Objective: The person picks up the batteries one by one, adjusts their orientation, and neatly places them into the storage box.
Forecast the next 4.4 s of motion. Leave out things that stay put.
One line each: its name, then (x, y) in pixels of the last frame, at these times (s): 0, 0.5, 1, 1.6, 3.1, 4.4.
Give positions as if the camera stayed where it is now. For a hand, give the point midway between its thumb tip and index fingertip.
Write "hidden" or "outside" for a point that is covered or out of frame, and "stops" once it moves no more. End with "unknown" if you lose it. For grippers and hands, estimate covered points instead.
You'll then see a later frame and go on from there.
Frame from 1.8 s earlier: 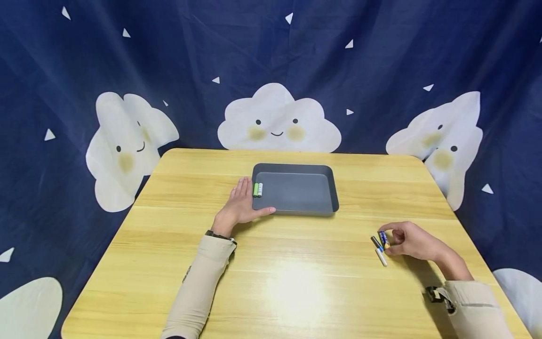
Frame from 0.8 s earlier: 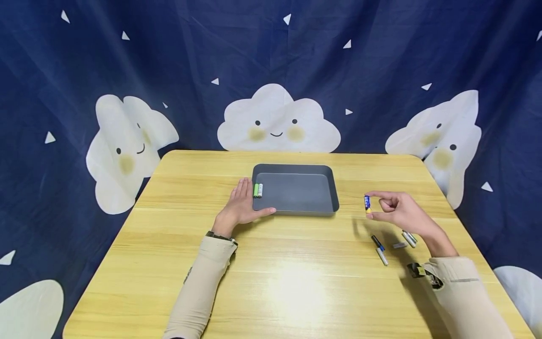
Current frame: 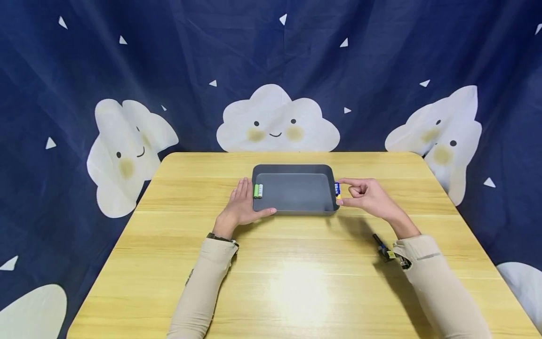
blue and yellow battery: (338, 191) (319, 185) (298, 180) (277, 182) (265, 190) (265, 191)
right hand: (336, 192) (316, 185) (295, 181) (274, 182) (262, 192) (261, 193)

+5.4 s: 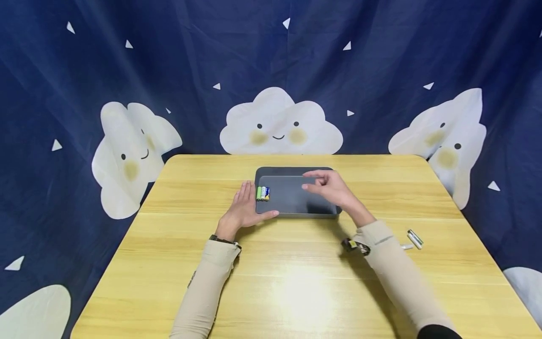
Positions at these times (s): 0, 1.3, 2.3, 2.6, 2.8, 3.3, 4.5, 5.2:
white battery: (383, 259) (383, 259) (383, 259) (383, 259) (383, 259) (378, 256) (378, 254) (365, 238)
right hand: (301, 182) (384, 241) (381, 248) (382, 247) (384, 247) (375, 257) (373, 260) (362, 241)

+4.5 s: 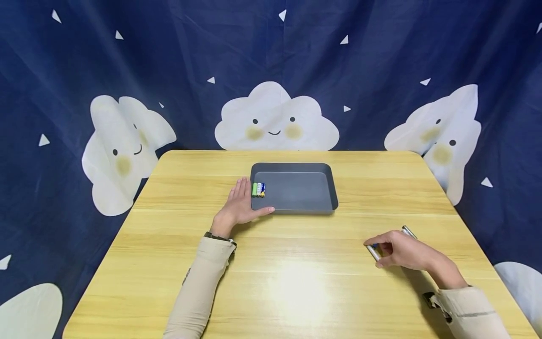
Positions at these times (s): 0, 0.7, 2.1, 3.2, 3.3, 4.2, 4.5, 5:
white battery: (373, 252) (361, 235) (313, 182) (278, 180) (276, 181) (269, 189) stops
right hand: (368, 256) (358, 237) (310, 183) (274, 181) (272, 183) (263, 192) stops

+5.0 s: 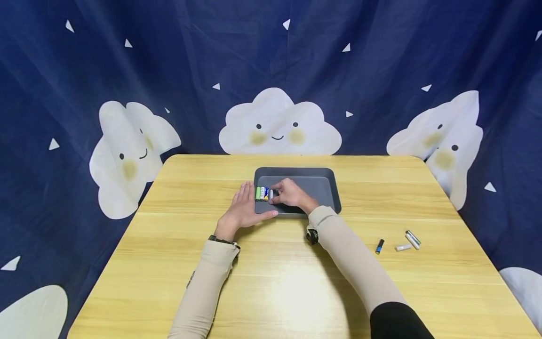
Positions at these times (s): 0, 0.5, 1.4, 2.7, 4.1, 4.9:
black and blue battery: (379, 246) (379, 246) (379, 246) (379, 246) (379, 246) (358, 221)
right hand: (268, 196) (265, 196) (288, 185) (375, 222) (376, 254) (356, 223)

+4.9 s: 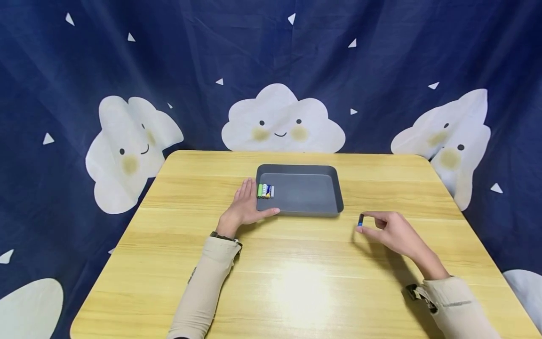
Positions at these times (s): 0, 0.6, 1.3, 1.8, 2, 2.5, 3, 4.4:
black and blue battery: (361, 220) (343, 200) (315, 186) (296, 184) (290, 186) (285, 189) (279, 191) (275, 192)
right hand: (359, 223) (341, 202) (311, 188) (293, 186) (288, 187) (281, 190) (276, 192) (274, 192)

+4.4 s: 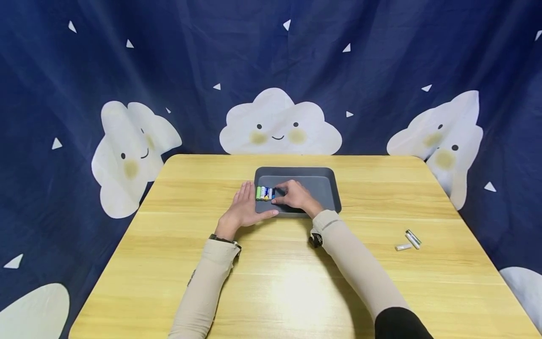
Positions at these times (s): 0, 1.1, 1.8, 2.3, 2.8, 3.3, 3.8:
right hand: (272, 194) (346, 194) (403, 229) (407, 239) (407, 242) (410, 240) (416, 238)

